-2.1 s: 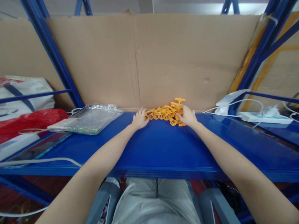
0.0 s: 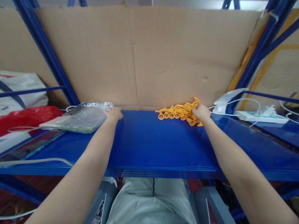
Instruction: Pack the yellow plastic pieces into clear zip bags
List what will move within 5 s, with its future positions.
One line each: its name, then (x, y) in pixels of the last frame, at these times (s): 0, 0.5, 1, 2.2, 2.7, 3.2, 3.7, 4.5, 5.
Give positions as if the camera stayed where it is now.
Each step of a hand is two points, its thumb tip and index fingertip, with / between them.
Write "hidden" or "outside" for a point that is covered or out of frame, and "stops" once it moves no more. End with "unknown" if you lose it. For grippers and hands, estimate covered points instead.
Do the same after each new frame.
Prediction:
clear zip bag with colorful header: hidden (89, 116) (89, 113) (139, 118) (137, 118) (138, 117) (138, 118) (133, 120) (132, 120)
yellow T-shaped plastic piece: hidden hidden hidden (180, 97) (168, 117) (167, 118) (167, 116) (166, 116) (164, 113)
left hand: (120, 113)/(117, 109) (111, 112)/(107, 115) (108, 111)/(106, 108) (146, 121)/(147, 124) (150, 120)/(157, 117) (150, 122)/(159, 119) (149, 124)/(158, 123) (157, 122)/(152, 128) (161, 116)/(157, 121)
right hand: (194, 109)/(196, 106) (194, 109)/(196, 106) (194, 109)/(196, 106) (182, 99)/(183, 97) (173, 118)/(169, 114) (171, 115)/(170, 113) (171, 112)/(171, 109) (171, 113)/(170, 110) (162, 117)/(161, 112)

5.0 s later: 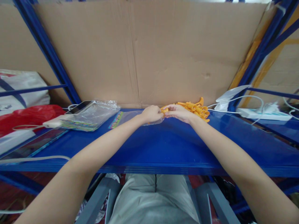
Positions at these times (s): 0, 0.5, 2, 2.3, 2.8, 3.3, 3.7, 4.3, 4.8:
clear zip bag with colorful header: (134, 118) (130, 118) (157, 117) (158, 115) (155, 120) (154, 116) (153, 117) stops
yellow T-shaped plastic piece: (165, 111) (162, 112) (153, 111) (153, 112) (150, 118) (146, 118) (143, 122) stops
left hand: (162, 114)/(158, 119) (157, 114)/(155, 117) (138, 109)/(143, 110) (141, 111)/(146, 110) (143, 111)/(147, 113) (142, 111)/(143, 111) (139, 113)/(140, 112) (146, 112)/(146, 104) (141, 115)/(142, 113)
right hand: (164, 115)/(162, 110) (158, 117)/(157, 112) (160, 115)/(161, 108) (160, 115)/(161, 110) (159, 121)/(156, 114) (158, 123)/(153, 115) (157, 124)/(155, 120) (155, 126)/(152, 124) (174, 107)/(169, 106)

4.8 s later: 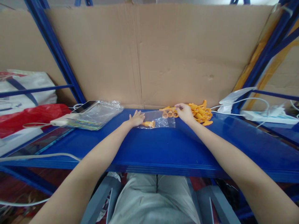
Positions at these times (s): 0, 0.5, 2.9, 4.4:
right hand: (176, 108)/(172, 107) (166, 119)/(163, 113) (161, 117)/(163, 117) (161, 119)/(163, 119)

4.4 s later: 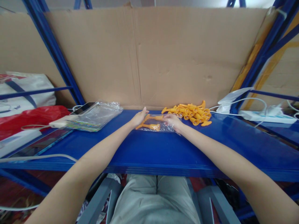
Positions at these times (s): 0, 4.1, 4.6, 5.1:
clear zip bag with colorful header: (154, 123) (147, 119) hidden hidden
yellow T-shaped plastic piece: (149, 127) (141, 122) hidden hidden
yellow T-shaped plastic piece: (156, 118) (145, 116) hidden hidden
yellow T-shaped plastic piece: hidden (176, 107) (162, 123) (165, 121)
left hand: (146, 106)/(150, 112) (143, 113)/(144, 115) unknown
right hand: (161, 120)/(162, 119) (172, 108)/(172, 102) (162, 124)/(162, 121) (165, 123)/(167, 123)

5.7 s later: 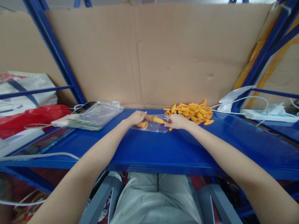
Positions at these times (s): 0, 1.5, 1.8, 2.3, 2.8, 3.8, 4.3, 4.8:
clear zip bag with colorful header: (150, 123) (154, 119) (154, 120) (157, 124) (155, 122) (150, 122) stops
yellow T-shaped plastic piece: (141, 125) (146, 125) (146, 125) (150, 126) (148, 125) (144, 127) stops
yellow T-shaped plastic piece: (162, 122) (156, 119) (155, 119) (157, 121) (156, 119) (153, 120) stops
left hand: (146, 112)/(145, 118) (144, 109)/(146, 110) (145, 110)/(144, 112) (149, 112)/(150, 113) (146, 116)/(147, 117) (144, 123)/(146, 124) stops
right hand: (166, 124)/(169, 126) (163, 118)/(164, 115) (162, 118)/(164, 118) (161, 119)/(163, 122) (162, 120)/(161, 119) (152, 126)/(150, 126) (161, 123)/(161, 124) (159, 123)/(158, 124)

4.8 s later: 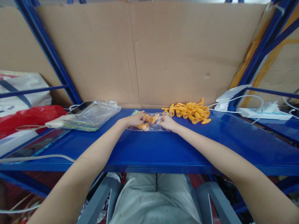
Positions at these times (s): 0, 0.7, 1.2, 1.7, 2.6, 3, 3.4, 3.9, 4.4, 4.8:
clear zip bag with colorful header: (149, 121) (149, 119) (145, 117) (143, 117) (143, 116) (148, 120) (150, 120) stops
yellow T-shaped plastic piece: (142, 126) (141, 125) (138, 122) (135, 122) (136, 122) (140, 124) (142, 125) (143, 125) (144, 125) (145, 124)
yellow T-shaped plastic piece: (147, 117) (144, 115) (139, 113) (138, 112) (138, 112) (143, 115) (146, 114) (145, 115) (147, 115) (148, 114)
yellow T-shaped plastic piece: (151, 119) (149, 118) (145, 116) (143, 116) (144, 116) (149, 118) (152, 119) stops
yellow T-shaped plastic piece: hidden hidden (167, 114) (168, 115) (177, 100) (170, 110) (167, 123) (169, 121) (161, 121) (161, 121)
left hand: (141, 122)/(143, 123) (139, 122)/(140, 121) (134, 119)/(135, 119) (134, 118)/(133, 119) (133, 118)/(133, 118) (139, 119)/(139, 119) (142, 120)/(141, 120) (144, 119)/(144, 115) (144, 113)/(142, 114) (142, 108)/(144, 110)
right hand: (157, 122)/(155, 123) (172, 110)/(168, 108) (169, 117)/(164, 112) (166, 118)/(162, 115) (174, 101)/(171, 99) (168, 109)/(166, 110) (172, 115)/(167, 117) (176, 122)/(175, 122) (165, 122)/(165, 124) (163, 121)/(161, 121)

